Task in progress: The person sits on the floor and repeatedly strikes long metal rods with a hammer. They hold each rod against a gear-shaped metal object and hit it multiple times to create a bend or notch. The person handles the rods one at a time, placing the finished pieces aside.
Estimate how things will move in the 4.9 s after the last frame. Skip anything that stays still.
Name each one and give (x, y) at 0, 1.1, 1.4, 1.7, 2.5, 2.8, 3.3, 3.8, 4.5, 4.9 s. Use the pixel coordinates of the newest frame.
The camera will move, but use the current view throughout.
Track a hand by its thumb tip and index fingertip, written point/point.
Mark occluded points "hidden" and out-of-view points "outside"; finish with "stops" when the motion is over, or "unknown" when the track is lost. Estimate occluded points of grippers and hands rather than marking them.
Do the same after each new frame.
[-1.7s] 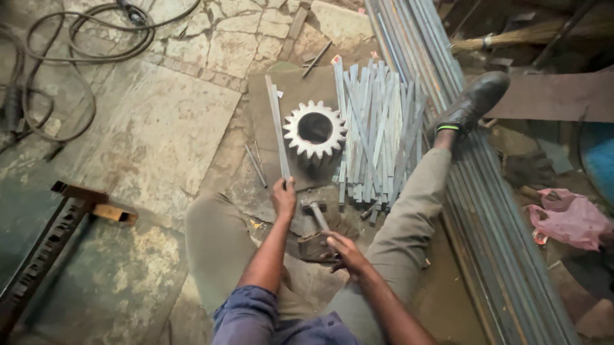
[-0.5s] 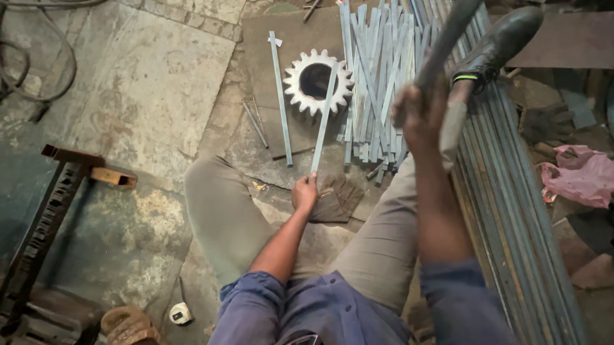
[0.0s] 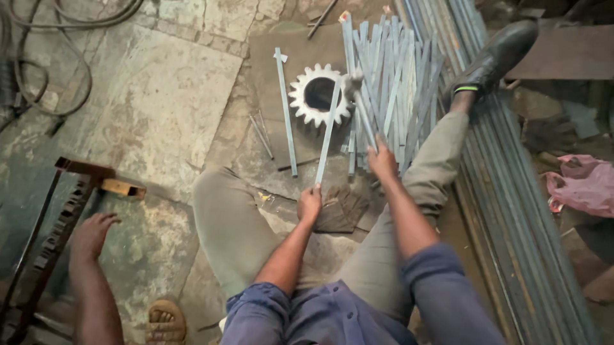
metal hammer: (364, 113) (444, 87) (374, 78) (382, 127) (440, 137) (475, 108) (412, 159) (408, 199) (339, 203) (335, 202)
flat gray metal strip: (328, 134) (333, 136) (332, 138) (333, 140) (322, 120) (328, 131) (325, 111) (316, 146) (322, 130) (327, 94)
left hand: (318, 181)/(317, 190) (321, 180)/(320, 190) (320, 182)/(317, 191) (325, 182)/(321, 193) (324, 130)/(326, 122) (327, 136)/(332, 127) (316, 143)/(313, 138) (318, 159)/(316, 163) (326, 154)/(329, 144) (325, 126)/(344, 123)
right hand: (368, 144)/(377, 131) (420, 139)/(429, 122) (379, 125)/(385, 114) (384, 150)/(382, 157) (431, 162)/(421, 150) (440, 146)/(434, 131) (411, 177)/(404, 187) (408, 207)/(404, 216) (330, 187)/(328, 190) (325, 188)/(324, 191)

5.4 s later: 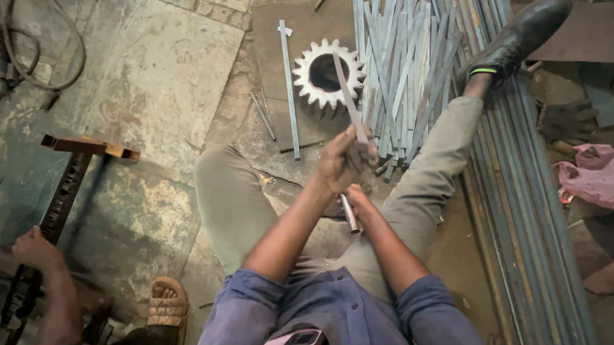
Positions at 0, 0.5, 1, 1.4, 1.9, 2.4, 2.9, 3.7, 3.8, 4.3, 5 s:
metal hammer: (346, 206) (347, 208) (346, 200) (347, 201) (387, 123) (363, 93) (363, 94) (370, 109) (367, 108) (369, 95) (430, 64)
flat gray metal strip: (348, 98) (349, 114) (344, 83) (345, 80) (338, 77) (344, 81) (340, 98) (341, 123) (346, 122) (360, 77) (351, 70)
left hand: (349, 128)/(365, 132) (372, 146)/(373, 153) (349, 114)/(361, 123) (348, 109)/(362, 119) (331, 135)/(335, 146) (334, 139)/(336, 149) (328, 164)/(327, 169) (336, 186)/(343, 199) (344, 176)/(355, 186) (362, 102)/(387, 112) (339, 118)/(342, 136)
right hand: (335, 182)/(334, 184) (337, 184)/(334, 188) (336, 185)/(335, 186) (339, 188)/(338, 187) (381, 145)/(388, 129) (369, 104)/(373, 116) (372, 103)/(371, 109) (374, 121)/(371, 134) (372, 123)/(369, 135) (384, 117)/(374, 126) (413, 92)/(400, 86)

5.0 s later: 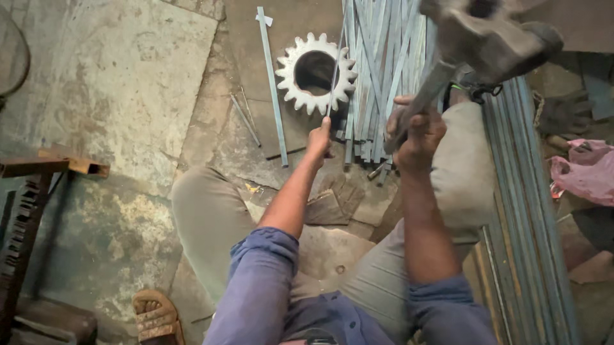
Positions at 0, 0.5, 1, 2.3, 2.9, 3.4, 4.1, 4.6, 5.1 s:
metal hammer: (434, 84) (387, 63) (366, 98) (358, 97) (364, 100) (388, 88) (387, 74) (396, 51) (352, 83)
flat gray metal strip: (337, 65) (331, 66) (316, 112) (337, 98) (341, 97) (326, 72) (317, 109) (310, 118) (310, 125)
left hand: (325, 119)/(328, 137) (317, 135)/(320, 149) (307, 178)/(305, 184) (338, 121)/(377, 120) (329, 117)/(359, 130) (313, 135)/(312, 143) (291, 171)/(290, 168) (293, 181)/(289, 186) (294, 179)/(295, 193)
right hand: (415, 117)/(398, 104) (388, 104)/(380, 114) (367, 118)/(368, 121) (371, 129)/(361, 126) (373, 125)/(369, 133) (386, 120)/(376, 119) (385, 103)/(378, 103) (395, 89)/(383, 97) (353, 104)/(356, 106)

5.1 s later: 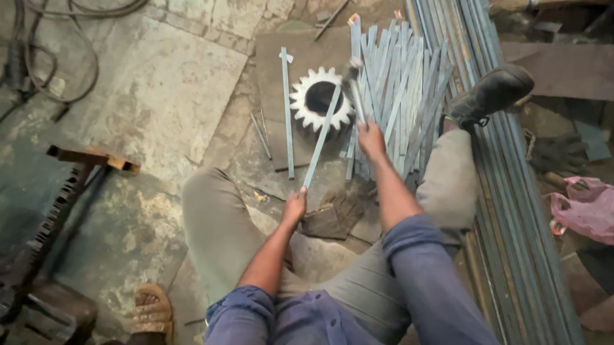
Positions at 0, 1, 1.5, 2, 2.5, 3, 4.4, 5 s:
metal hammer: (359, 103) (385, 86) (365, 85) (365, 115) (362, 105) (386, 80) (361, 112) (368, 123)
flat gray metal strip: (321, 139) (334, 124) (329, 133) (342, 129) (354, 100) (334, 113) (345, 96) (337, 111)
left hand: (305, 186)/(305, 201) (319, 170)/(320, 182) (315, 181)/(315, 197) (335, 157)/(349, 160) (353, 116)/(375, 125) (320, 164)/(322, 181) (343, 113)/(363, 121) (332, 138)/(345, 144)
right hand: (360, 120)/(363, 122) (382, 112)/(373, 118) (368, 107)/(370, 107) (365, 138)/(372, 134) (370, 135)/(365, 133) (381, 118)/(380, 109) (362, 146)/(366, 142) (370, 139)/(365, 150)

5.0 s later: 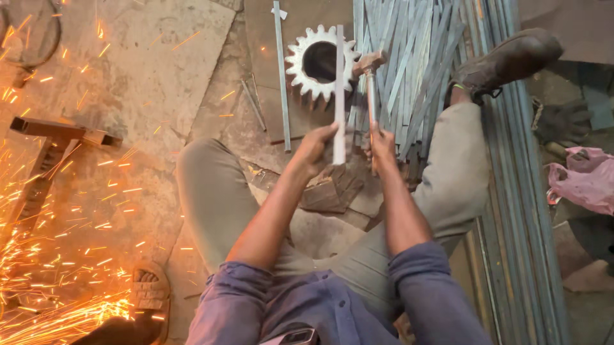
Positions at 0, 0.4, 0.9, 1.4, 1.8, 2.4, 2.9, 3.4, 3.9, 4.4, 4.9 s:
metal hammer: (372, 103) (390, 76) (395, 64) (374, 86) (353, 137) (321, 192) (321, 188) (323, 190) (327, 183) (333, 177) (337, 205)
flat gray metal strip: (340, 94) (345, 75) (340, 103) (329, 126) (324, 104) hidden hidden hidden hidden hidden hidden
flat gray metal strip: (282, 77) (282, 77) (282, 77) (282, 77) (282, 77) (282, 77) (280, 68) (280, 66) (302, 86) (322, 119) (334, 77)
left hand: (334, 124)/(347, 131) (328, 124)/(330, 137) (322, 159)/(321, 166) (312, 186)/(316, 196) (307, 161)/(305, 172) (319, 127)/(308, 124) (292, 141)/(280, 134) (290, 127)/(289, 125) (308, 157)/(311, 161) (316, 179)/(325, 185) (340, 114)/(355, 121)
right hand: (373, 121)/(367, 133) (389, 112)/(382, 119) (396, 106)/(392, 111) (372, 115)/(377, 117) (350, 153)/(348, 157) (319, 201)/(320, 205) (322, 201)/(320, 206) (321, 199)/(321, 205) (324, 192)/(324, 196) (328, 182)/(326, 186) (333, 188)/(330, 189)

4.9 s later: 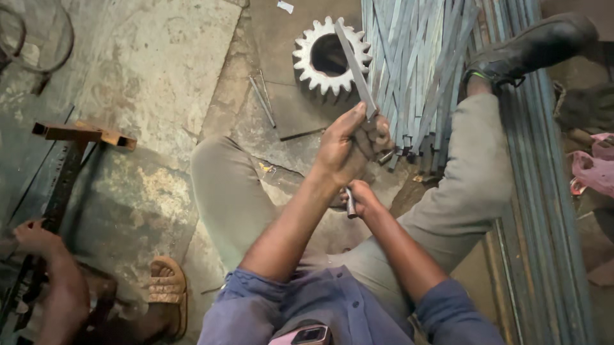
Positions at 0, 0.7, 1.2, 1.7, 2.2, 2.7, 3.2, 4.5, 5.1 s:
metal hammer: (349, 199) (351, 183) (400, 102) (376, 88) (389, 90) (383, 93) (383, 101) (386, 93) (385, 80)
flat gray metal strip: (354, 67) (342, 81) (342, 46) (344, 88) (346, 109) (345, 119) outside (346, 104) (379, 76)
left hand: (357, 106)/(372, 112) (340, 108)/(366, 111) (333, 107)/(333, 117) (334, 143)/(336, 152) (331, 165)/(330, 172) (329, 175)/(330, 185) (337, 115)/(339, 114) (335, 161)/(339, 169) (378, 109)/(394, 113)
right hand: (345, 182)/(342, 184) (346, 181)/(346, 185) (391, 147)/(390, 141) (385, 118)/(389, 110) (395, 118)/(395, 118) (389, 117)/(394, 113) (384, 121)/(389, 122) (384, 126)/(397, 115) (388, 122)/(387, 115)

